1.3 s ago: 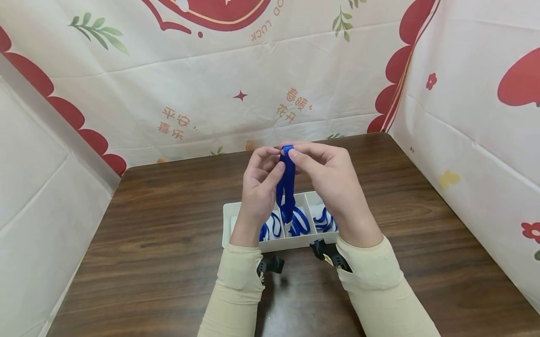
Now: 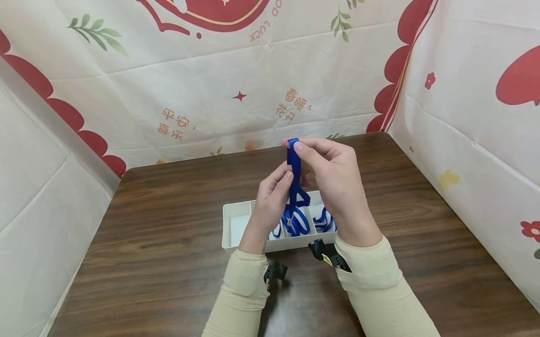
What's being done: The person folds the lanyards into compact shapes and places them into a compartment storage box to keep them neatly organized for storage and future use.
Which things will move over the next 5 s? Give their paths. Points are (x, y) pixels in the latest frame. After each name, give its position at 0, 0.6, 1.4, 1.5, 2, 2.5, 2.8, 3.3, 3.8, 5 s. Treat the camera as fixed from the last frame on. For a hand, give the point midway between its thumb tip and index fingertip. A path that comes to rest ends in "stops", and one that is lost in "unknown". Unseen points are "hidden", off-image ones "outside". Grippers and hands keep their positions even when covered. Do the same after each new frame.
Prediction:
blue lanyard with white clip: (295, 175) (300, 170) (298, 167) (298, 167) (297, 166) (293, 166) (277, 160) (265, 167) (268, 165) (257, 161)
left hand: (305, 170) (316, 180) (315, 188) (315, 188) (313, 185) (308, 179) (299, 168) (272, 152) (272, 152) (256, 147)
right hand: (300, 142) (308, 137) (306, 142) (304, 142) (301, 140) (307, 144) (309, 155) (297, 184) (303, 172) (306, 174)

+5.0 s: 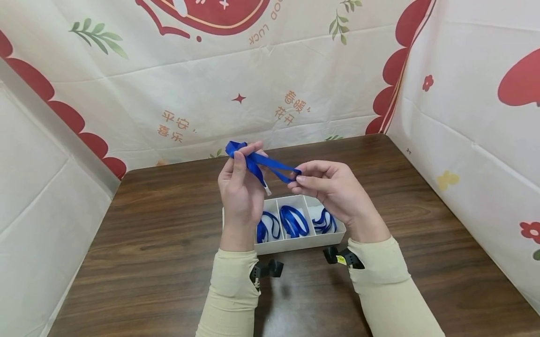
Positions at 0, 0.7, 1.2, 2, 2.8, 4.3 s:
blue lanyard with white clip: (256, 162) (253, 161) (253, 162) (264, 159) (258, 161) (270, 158)
left hand: (255, 148) (250, 143) (252, 141) (269, 144) (256, 127) (265, 128)
right hand: (305, 175) (301, 178) (298, 184) (280, 188) (295, 204) (305, 203)

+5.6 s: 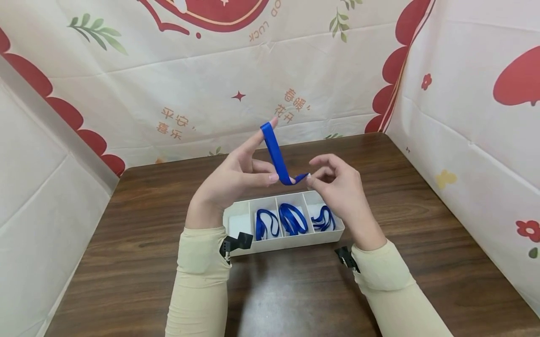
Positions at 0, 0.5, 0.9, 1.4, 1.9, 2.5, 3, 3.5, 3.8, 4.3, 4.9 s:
blue lanyard with white clip: (278, 161) (308, 178) (315, 181) (310, 173) (295, 160) (287, 161) (287, 165) (291, 166) (297, 163) (302, 167) (302, 169)
left hand: (284, 147) (314, 172) (323, 174) (311, 166) (296, 148) (290, 144) (289, 141) (295, 150) (301, 157) stops
right hand: (316, 172) (323, 155) (325, 159) (323, 163) (306, 175) (299, 182) (299, 188) (303, 185) (308, 174) (312, 163) (310, 168)

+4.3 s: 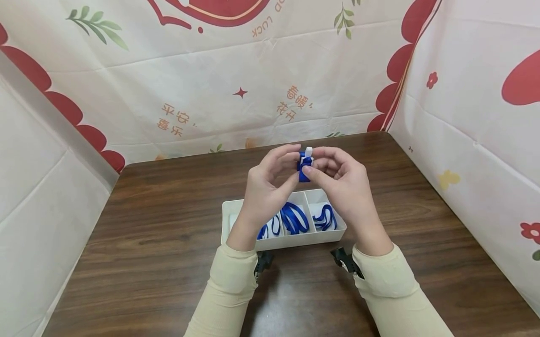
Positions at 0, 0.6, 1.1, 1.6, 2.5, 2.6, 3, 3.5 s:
blue lanyard with white clip: (305, 167) (306, 169) (305, 176) (304, 177) (303, 170) (304, 169) (294, 163) hidden
left hand: (309, 161) (306, 159) (309, 169) (309, 172) (307, 164) (304, 163) (274, 175) unknown
right hand: (315, 162) (314, 168) (313, 176) (313, 178) (313, 170) (312, 170) (303, 168) unknown

